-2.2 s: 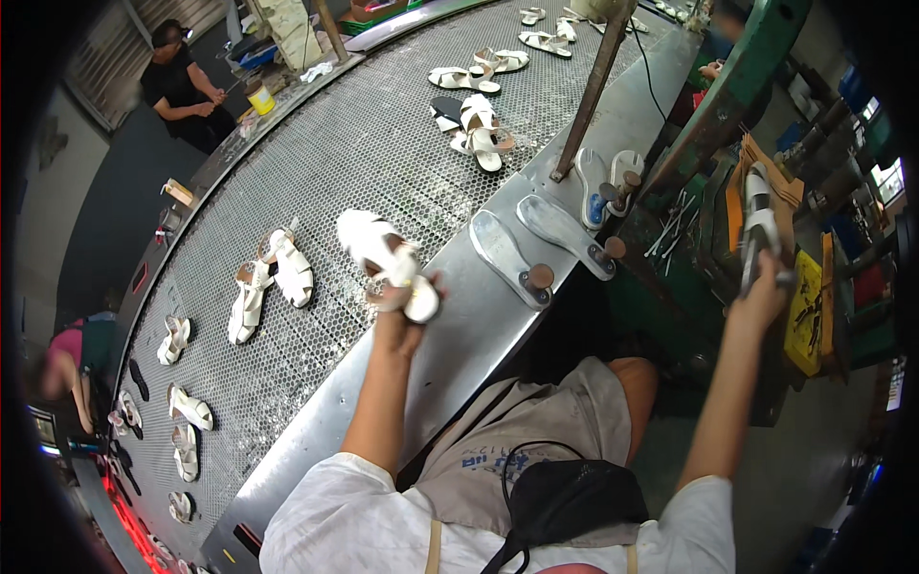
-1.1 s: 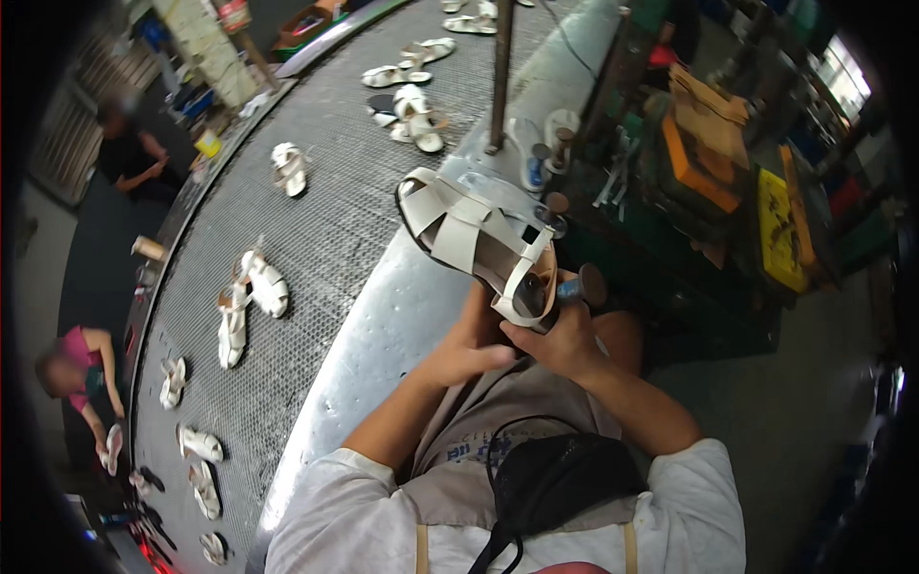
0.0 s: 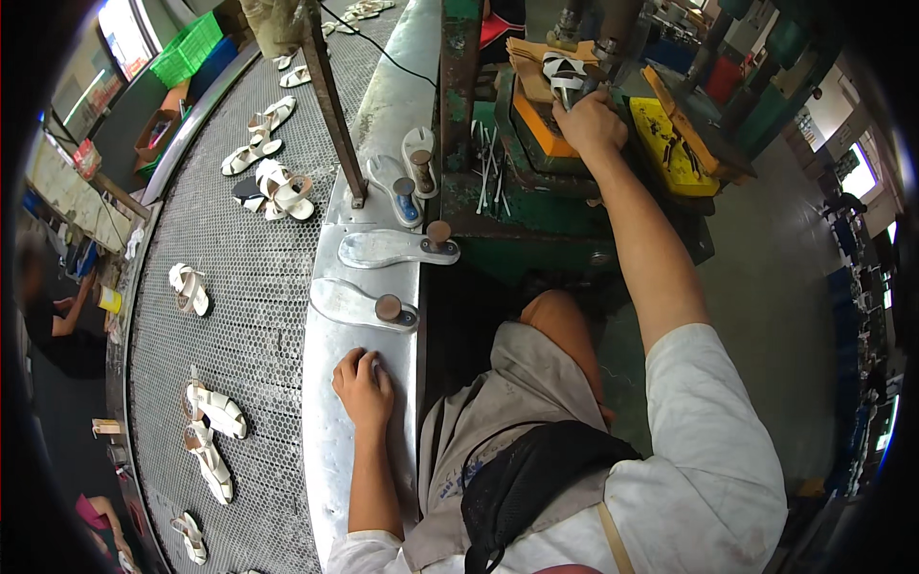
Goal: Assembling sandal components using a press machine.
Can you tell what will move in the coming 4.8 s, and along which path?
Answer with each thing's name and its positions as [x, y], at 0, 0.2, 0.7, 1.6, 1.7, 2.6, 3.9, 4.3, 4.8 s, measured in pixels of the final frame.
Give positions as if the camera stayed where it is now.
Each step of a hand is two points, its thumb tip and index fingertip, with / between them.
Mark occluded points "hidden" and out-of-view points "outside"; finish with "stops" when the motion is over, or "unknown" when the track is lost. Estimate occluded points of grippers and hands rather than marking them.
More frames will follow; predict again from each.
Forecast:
white strappy sandal: [567, 76] [563, 77] [567, 81] [566, 41] [560, 36] [523, 94] [181, 241] stops
white strappy sandal: [217, 409] [217, 409] [217, 409] [217, 409] [210, 317] [383, 364] [238, 309] [348, 273] [448, 236]
metal shoe last with peg: [574, 89] [570, 90] [573, 94] [573, 44] [568, 38] [540, 115] hidden [355, 329] [355, 329]
metal shoe last with peg: [363, 306] [363, 306] [363, 306] [363, 306] [363, 306] [363, 306] [353, 350] [425, 288] [500, 283]
left hand: [376, 370]/[373, 355] [373, 372]/[371, 358] [370, 376]/[370, 365] [234, 347]/[217, 375] [243, 336]/[218, 364] [418, 370]/[431, 338] [251, 315]/[270, 292] [387, 286]/[394, 268] [357, 216]/[372, 197]
right hand: [558, 103]/[608, 102] [555, 102]/[604, 99] [568, 125]/[616, 123] [571, 51]/[588, 55] [566, 45]/[583, 52] [553, 114]/[557, 108] [395, 329]/[400, 334] [424, 332]/[423, 286] [506, 320]/[496, 265]

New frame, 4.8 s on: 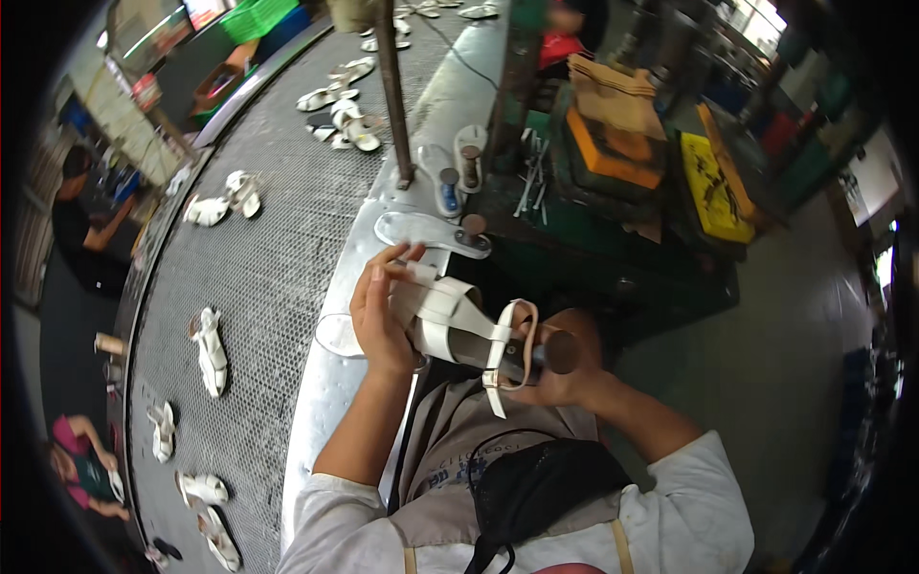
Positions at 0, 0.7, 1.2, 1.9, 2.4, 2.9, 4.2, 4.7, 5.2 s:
white strappy sandal: [459, 327] [627, 99] [627, 87] [633, 85] [640, 90] [318, 260] [296, 239] stops
white strappy sandal: [211, 352] [211, 352] [211, 352] [227, 387] [330, 458] [326, 343] [610, 112] [610, 101] [631, 108]
metal shoe last with peg: [510, 356] [636, 116] [635, 107] [650, 99] [658, 97] [401, 373] [619, 130] [616, 120] [651, 126]
left hand: [375, 268]/[395, 244] [306, 340]/[305, 324] [274, 363]/[245, 355] [210, 408]/[183, 404] [339, 463]/[363, 424] [324, 337]/[340, 328] [338, 352]/[333, 327] [312, 373]/[308, 362] [271, 396]/[262, 383]
right hand: [507, 392]/[511, 336] [615, 120]/[638, 137] [628, 127]/[672, 118] [642, 115]/[661, 113] [662, 87]/[690, 79] [445, 392]/[445, 386] [602, 139]/[630, 157] [600, 129]/[626, 145] [656, 157]/[671, 153]

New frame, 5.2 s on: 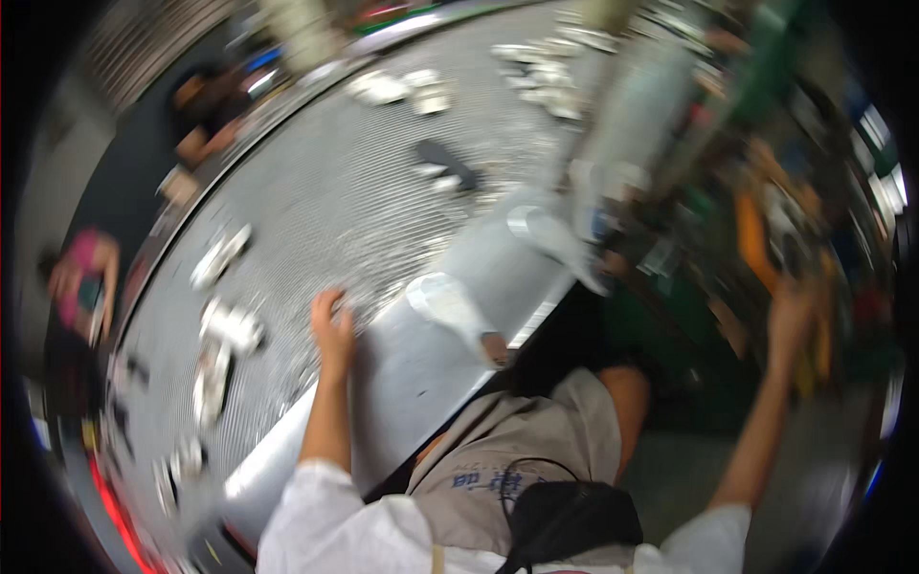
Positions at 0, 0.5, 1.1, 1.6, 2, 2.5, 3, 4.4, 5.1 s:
white strappy sandal: [787, 230] [805, 234] hidden hidden hidden [808, 263] [454, 259] [419, 220] [419, 220]
white strappy sandal: [221, 257] [232, 266] [280, 295] [354, 393] [388, 398] [329, 393] [377, 367] [337, 444] [441, 461]
metal shoe last with peg: [459, 319] [459, 319] [459, 319] [459, 319] [459, 319] [459, 319] [459, 319] [459, 414] [501, 439]
metal shoe last with peg: [793, 253] hidden hidden hidden hidden hidden [533, 347] [498, 296] [498, 296]
left hand: [345, 310]/[343, 293] [241, 246]/[213, 254] [290, 308]/[286, 301] [362, 359]/[368, 356] [385, 370]/[382, 351] [367, 373]/[385, 348] [411, 334]/[436, 322] [410, 409]/[427, 390] [358, 373]/[396, 371]
right hand: [786, 280]/[795, 282] [813, 276]/[819, 278] [825, 293]/[827, 289] unknown

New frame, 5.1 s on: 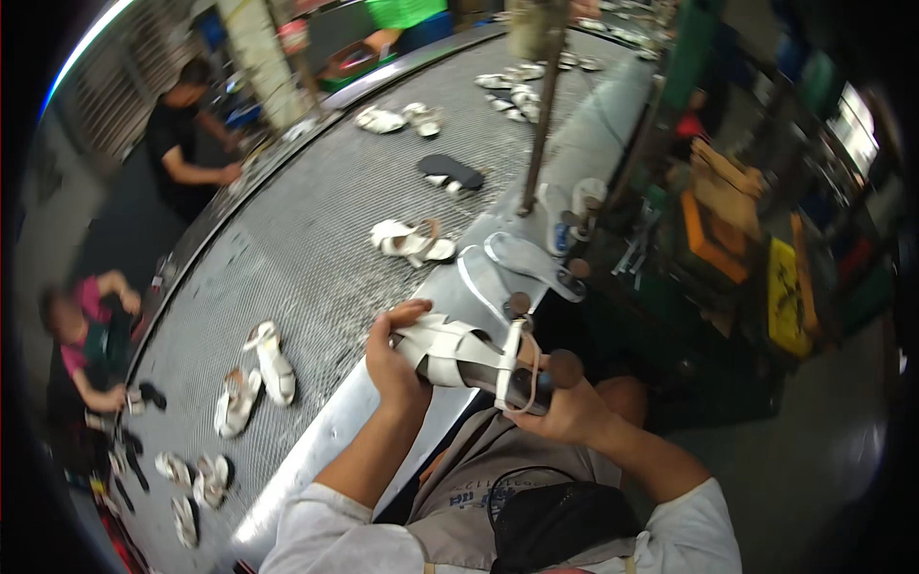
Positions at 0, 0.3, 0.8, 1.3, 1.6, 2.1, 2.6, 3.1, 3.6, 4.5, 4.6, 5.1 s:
white strappy sandal: [467, 359] [568, 317] [731, 177] [751, 166] [751, 166] [752, 134] [744, 144] [723, 156] [383, 145] [373, 165] stops
white strappy sandal: [271, 363] [271, 363] [271, 363] [271, 363] [271, 363] [271, 363] [389, 354] [478, 291] [450, 217] [514, 231] [487, 231] [512, 272]
metal shoe last with peg: [514, 379] [590, 341] [731, 196] [747, 190] [747, 190] [763, 146] [754, 156] [735, 174] [529, 292] [555, 272] [540, 269] [555, 305]
left hand: [382, 318]/[415, 313] [464, 318]/[471, 295] [434, 355]/[436, 344] [424, 363]/[429, 352] [376, 374]/[356, 349] [348, 319]/[298, 321] [321, 301]/[345, 279] [492, 291]/[513, 282] [452, 221]/[471, 223] [541, 252]/[550, 253] [518, 252]/[528, 246] [455, 222]/[459, 209]
right hand: [512, 421]/[518, 380] [599, 368]/[597, 345] [719, 205]/[741, 226] [735, 216]/[762, 225] [766, 204]/[779, 202] [754, 154]/[763, 166] [757, 161]/[768, 172] [744, 182]/[746, 193] [569, 314]/[573, 306] [551, 285]/[562, 270] [542, 308]/[560, 275] [542, 364]/[569, 283]

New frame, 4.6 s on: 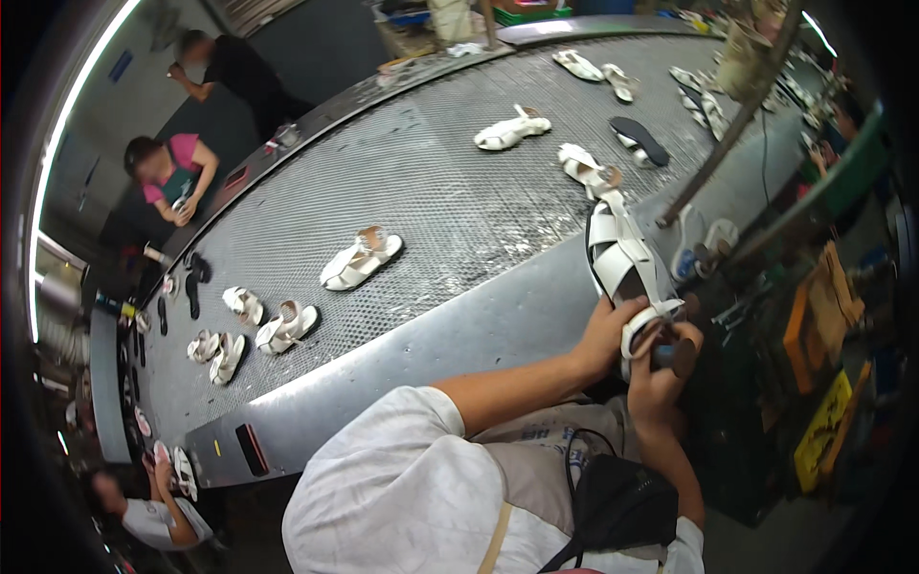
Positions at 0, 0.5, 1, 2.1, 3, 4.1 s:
white strappy sandal: [626, 273] [624, 307] [840, 298] [843, 289] [832, 271] hidden
white strappy sandal: [360, 260] [360, 260] [360, 260] [360, 260] [441, 204] [572, 222]
metal shoe last with peg: [649, 323] [648, 348] [838, 318] [840, 301] [838, 292] hidden
left hand: [640, 299]/[647, 294] [603, 247]/[609, 234] [620, 251]/[627, 244] [598, 278]/[602, 277] [426, 212]/[386, 215] [543, 220]/[555, 205]
right hand: [635, 352]/[660, 334] [610, 390]/[662, 339] [816, 318]/[827, 337] [826, 297]/[842, 323] [824, 306]/[837, 313] [836, 300]/[846, 313]

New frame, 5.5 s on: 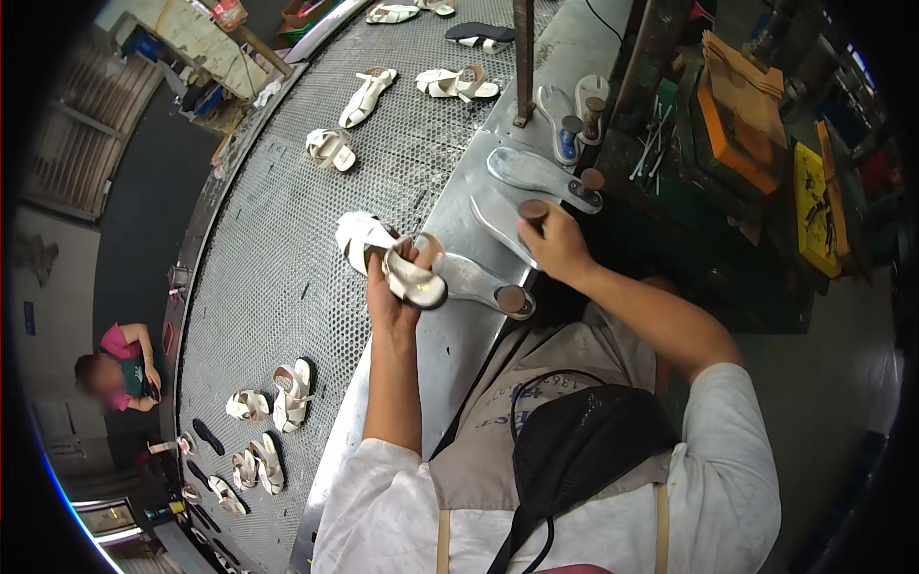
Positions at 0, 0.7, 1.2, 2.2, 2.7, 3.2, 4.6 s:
white strappy sandal: [389, 260] [511, 231] [768, 113] [772, 104] stops
white strappy sandal: [292, 395] [292, 395] [292, 395] [292, 395] [292, 395] [310, 368] [443, 284]
metal shoe last with peg: [505, 227] [542, 260] [765, 142] [778, 126] hidden hidden [503, 350]
left hand: [369, 251]/[392, 238] [516, 236]/[543, 236] [488, 298]/[506, 274] [396, 324]/[397, 318] [327, 370]/[309, 358] [320, 376]/[307, 402] [446, 282]/[459, 271]
right hand: [519, 227]/[527, 215] [534, 307]/[559, 259] [747, 150]/[767, 166] [792, 157]/[824, 170] unknown

